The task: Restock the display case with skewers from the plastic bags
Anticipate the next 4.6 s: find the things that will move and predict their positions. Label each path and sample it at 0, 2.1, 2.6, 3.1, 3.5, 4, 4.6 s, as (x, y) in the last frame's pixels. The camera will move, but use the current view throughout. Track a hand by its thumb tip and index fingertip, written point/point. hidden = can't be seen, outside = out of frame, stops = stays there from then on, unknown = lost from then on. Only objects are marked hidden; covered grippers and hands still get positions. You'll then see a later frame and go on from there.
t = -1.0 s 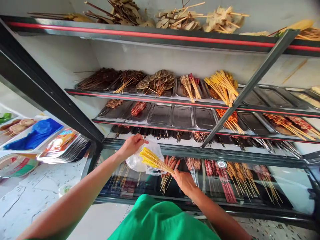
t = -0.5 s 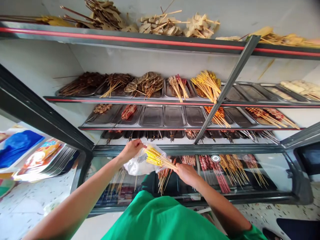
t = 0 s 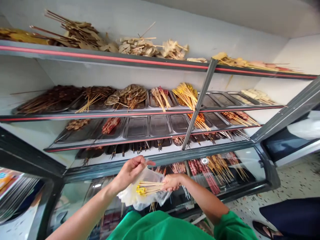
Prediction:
thin translucent plastic bag: (140, 190) hidden hidden hidden (131, 168) (130, 176) (139, 174)
bunch of yellow corn skewers: (149, 188) hidden hidden hidden (145, 159) hidden hidden
bunch of yellow corn skewers: hidden (183, 91) (182, 95) (181, 92) (167, 132) (157, 171) (168, 170)
right hand: (162, 191)/(167, 192) (180, 100)/(181, 100) (179, 96)/(183, 98) (180, 91)/(181, 94) (188, 145)/(194, 149) (180, 171)/(187, 174) (192, 180)/(193, 185)

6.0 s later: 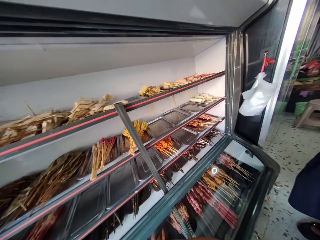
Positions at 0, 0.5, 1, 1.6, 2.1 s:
bunch of yellow corn skewers: outside (146, 229) outside outside outside

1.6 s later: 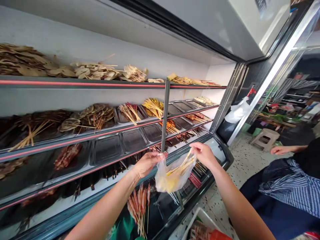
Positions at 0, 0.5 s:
thin translucent plastic bag: (174, 173) (187, 188)
bunch of yellow corn skewers: (178, 171) (188, 185)
left hand: (164, 158)/(167, 158) (188, 175)/(186, 171)
right hand: (194, 151)/(189, 148) (179, 165)/(176, 166)

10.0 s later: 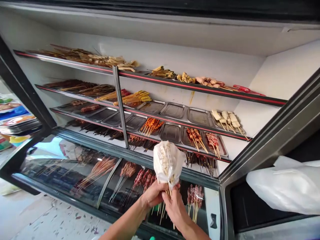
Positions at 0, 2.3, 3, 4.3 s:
plastic bag of pale skewers: (167, 164) (168, 131) stops
left hand: (170, 188)/(174, 181) (167, 135)/(166, 136) (171, 133)/(171, 132) (169, 131)/(170, 131)

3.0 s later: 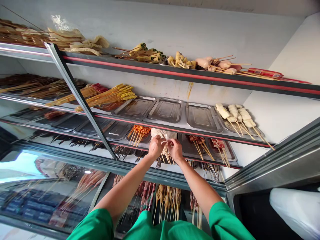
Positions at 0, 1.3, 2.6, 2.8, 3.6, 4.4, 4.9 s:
left hand: (165, 142)/(166, 140) (162, 139)/(165, 140) (164, 140)/(164, 140) (158, 138)/(161, 134) (161, 139)/(161, 138) (166, 142)/(168, 139) (167, 141)/(169, 140)

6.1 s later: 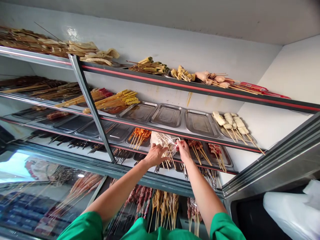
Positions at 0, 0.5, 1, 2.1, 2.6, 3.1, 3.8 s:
small bunch of pale chunk skewers: hidden hidden hidden (177, 161) (172, 112) (167, 114) (170, 117)
left hand: (168, 155)/(167, 150) (157, 146)/(158, 146) (144, 139)/(142, 137) (149, 138)/(149, 133) (148, 145)/(150, 140) stops
right hand: (178, 141)/(178, 143) (169, 152)/(169, 150) (183, 154)/(185, 151) (197, 176)/(196, 179) (175, 123)/(177, 126) (169, 122)/(172, 125) unknown

